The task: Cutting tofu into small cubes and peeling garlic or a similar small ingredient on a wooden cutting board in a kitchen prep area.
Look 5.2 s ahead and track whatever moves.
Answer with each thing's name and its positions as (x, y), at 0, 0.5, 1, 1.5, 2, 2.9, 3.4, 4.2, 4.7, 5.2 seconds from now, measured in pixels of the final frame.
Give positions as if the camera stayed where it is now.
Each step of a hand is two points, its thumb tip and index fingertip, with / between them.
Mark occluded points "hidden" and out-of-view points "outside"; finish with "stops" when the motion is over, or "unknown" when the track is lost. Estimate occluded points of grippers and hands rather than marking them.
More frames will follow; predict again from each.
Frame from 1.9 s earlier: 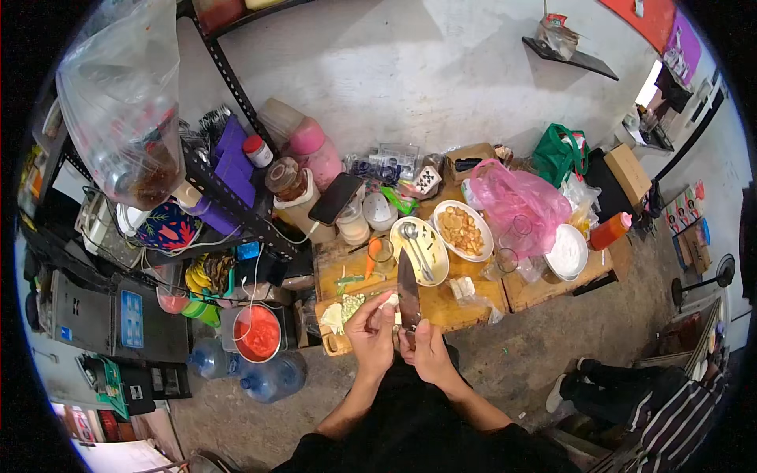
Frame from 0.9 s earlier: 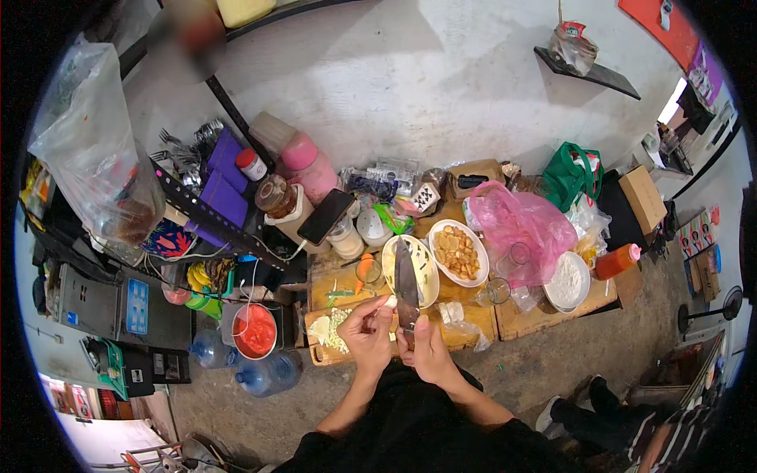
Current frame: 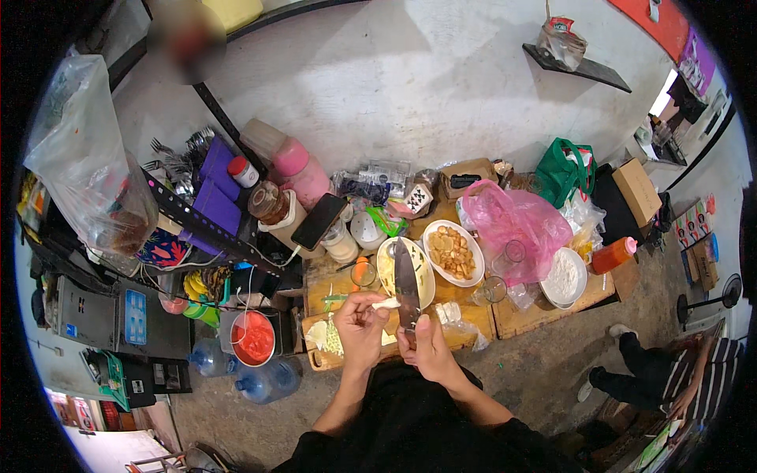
kitchen knife: (407, 290) (412, 301) (425, 305) (433, 314) (429, 315) (416, 315) (385, 320) (358, 325) stops
white tofu piece: (386, 304) (393, 298) (409, 304) (419, 315) (417, 313) (403, 308) (371, 319) (344, 334) (348, 333) (356, 333)
left hand: (385, 304)/(376, 292) (386, 298)/(384, 277) (398, 302)/(403, 288) (408, 314)/(416, 306) (411, 312)/(406, 295) (396, 305)/(397, 302) (357, 318)/(360, 316) (333, 338)/(339, 338) (334, 338)/(343, 341) (340, 336)/(351, 339)
right hand: (419, 316)/(409, 347) (427, 322)/(419, 351) (438, 327)/(433, 344) (448, 331)/(441, 343) (445, 332)/(428, 322) (431, 324)/(425, 326) (402, 333)/(404, 337) (380, 338)/(383, 342) (380, 339)/(383, 341) (379, 337)/(374, 332)

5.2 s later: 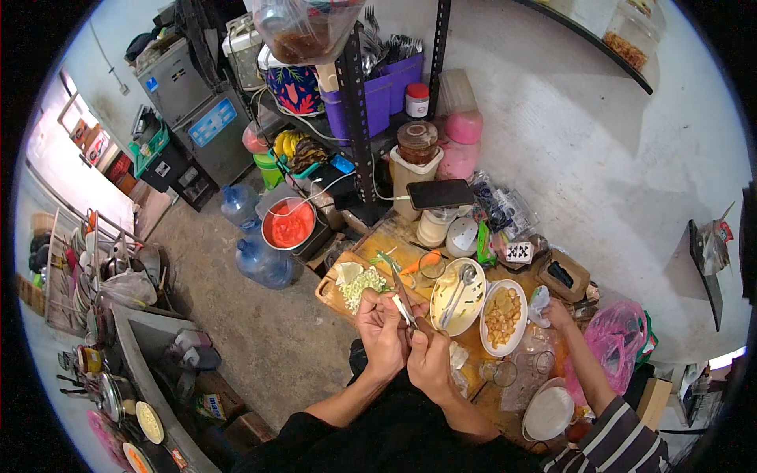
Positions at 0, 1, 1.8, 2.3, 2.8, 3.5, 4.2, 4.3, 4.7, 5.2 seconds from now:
kitchen knife: (405, 302) (409, 293) (466, 291) (488, 292) (474, 294) (425, 328) (419, 330) stops
white tofu piece: (401, 307) (397, 288) (415, 297) (445, 290) (440, 288) (412, 307) (409, 304) (409, 304) hidden hidden
left hand: (387, 298)/(390, 307) (386, 281)/(393, 278) (433, 288)/(435, 291) (463, 282)/(460, 280) (462, 281)/(460, 282) (415, 303)/(412, 302) (405, 313)/(407, 307) (405, 312)/(407, 308) (406, 313)/(407, 309) (396, 321)/(406, 308)
right hand: (414, 328)/(409, 319) (420, 322)/(413, 332) (472, 313)/(454, 336) (489, 315)/(468, 336) (476, 319)/(461, 335) (433, 343)/(432, 363) (424, 341)/(425, 359) stops

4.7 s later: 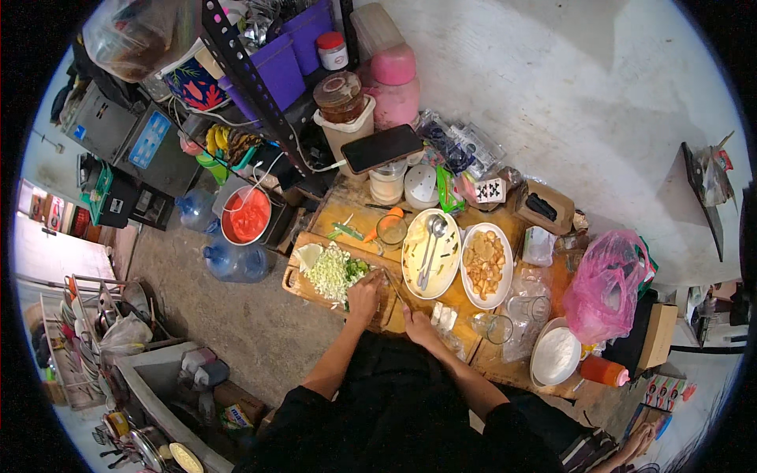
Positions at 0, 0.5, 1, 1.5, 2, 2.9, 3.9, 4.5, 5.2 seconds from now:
kitchen knife: (399, 292) (396, 292) (395, 291) (389, 290) (388, 289) (389, 294) (390, 290) (385, 285) (390, 290)
left hand: (381, 282)/(381, 277) (374, 292)/(380, 275) (379, 295)/(380, 277) (377, 295)/(376, 280) stops
right hand: (404, 306)/(411, 324) (403, 305)/(408, 324) (402, 305)/(407, 324) (398, 306)/(404, 324) (394, 302)/(399, 321) (395, 308)/(399, 323) (396, 303)/(400, 320) (392, 294)/(398, 313) (393, 305)/(402, 318)

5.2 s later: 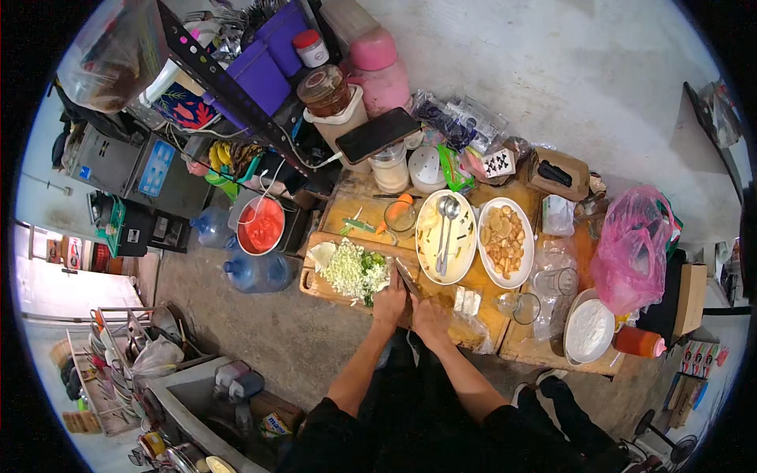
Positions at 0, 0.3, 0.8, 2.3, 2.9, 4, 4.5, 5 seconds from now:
right hand: (413, 295)/(425, 308) (416, 292)/(425, 309) (418, 295)/(426, 313) (423, 294)/(433, 312) (421, 303)/(430, 328) (413, 296)/(417, 316) (410, 296)/(417, 313) (412, 291)/(418, 310)

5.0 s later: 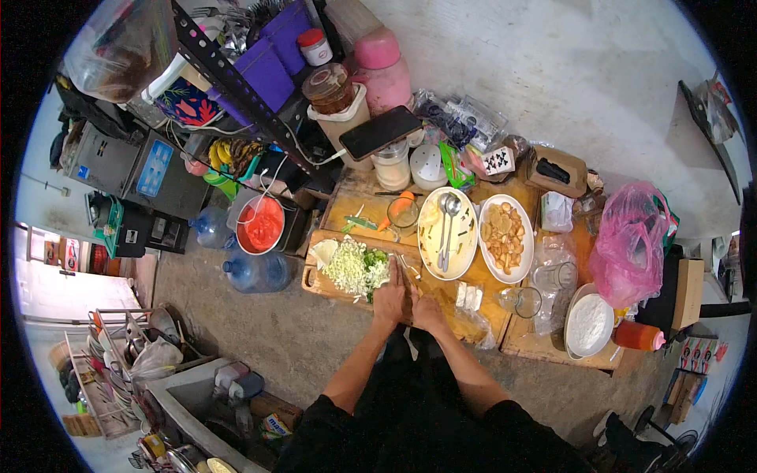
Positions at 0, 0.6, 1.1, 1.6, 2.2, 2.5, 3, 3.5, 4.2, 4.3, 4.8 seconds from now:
kitchen knife: (407, 277) (413, 292) (426, 292) (422, 305) (432, 305) (430, 307) (429, 306) (427, 307) (434, 308) stops
left hand: (396, 292)/(393, 265) (395, 288)/(393, 263) (394, 276)/(388, 260) (398, 267)/(394, 256) (395, 263)/(393, 257) (391, 267)/(391, 258) (392, 267)/(391, 256) (394, 262)/(394, 253) (405, 276)/(408, 265) (405, 277)/(408, 267) (399, 271)/(398, 259)
right hand: (413, 288)/(419, 307) (419, 304)/(427, 322) (427, 305)/(431, 329) (425, 316)/(428, 344) (434, 320)/(434, 338) (433, 318)/(432, 341) (432, 319)/(435, 338) (429, 322)/(432, 338) (437, 326)/(440, 341) stops

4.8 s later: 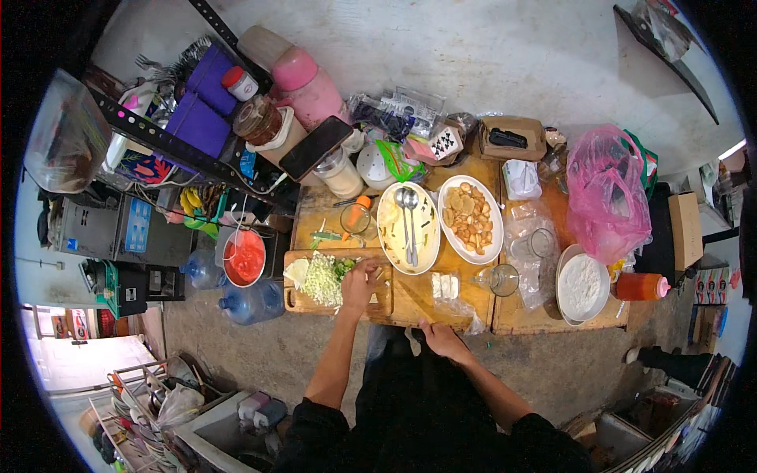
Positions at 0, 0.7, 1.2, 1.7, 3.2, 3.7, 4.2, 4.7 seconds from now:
kitchen knife: (416, 304) (416, 304) (414, 304) (416, 306) (415, 303) (419, 308) (416, 308) (400, 298)
thin white tofu slice: (373, 298) (373, 298) (373, 298) (373, 298) hidden hidden (374, 285) (378, 278)
left hand: (375, 273)/(372, 262) (377, 279)/(377, 270) (377, 280)/(372, 276) (380, 277)/(380, 279) (384, 282)/(382, 278) (394, 243)/(389, 234) (374, 279)/(368, 267) (376, 275)/(375, 272)
right hand: (421, 321)/(428, 331) (421, 320)/(427, 333) (419, 318)/(428, 337) (420, 318)/(429, 339) (422, 318)/(427, 337) (425, 318)/(431, 337) (419, 318)/(429, 339) (409, 309)/(418, 332)

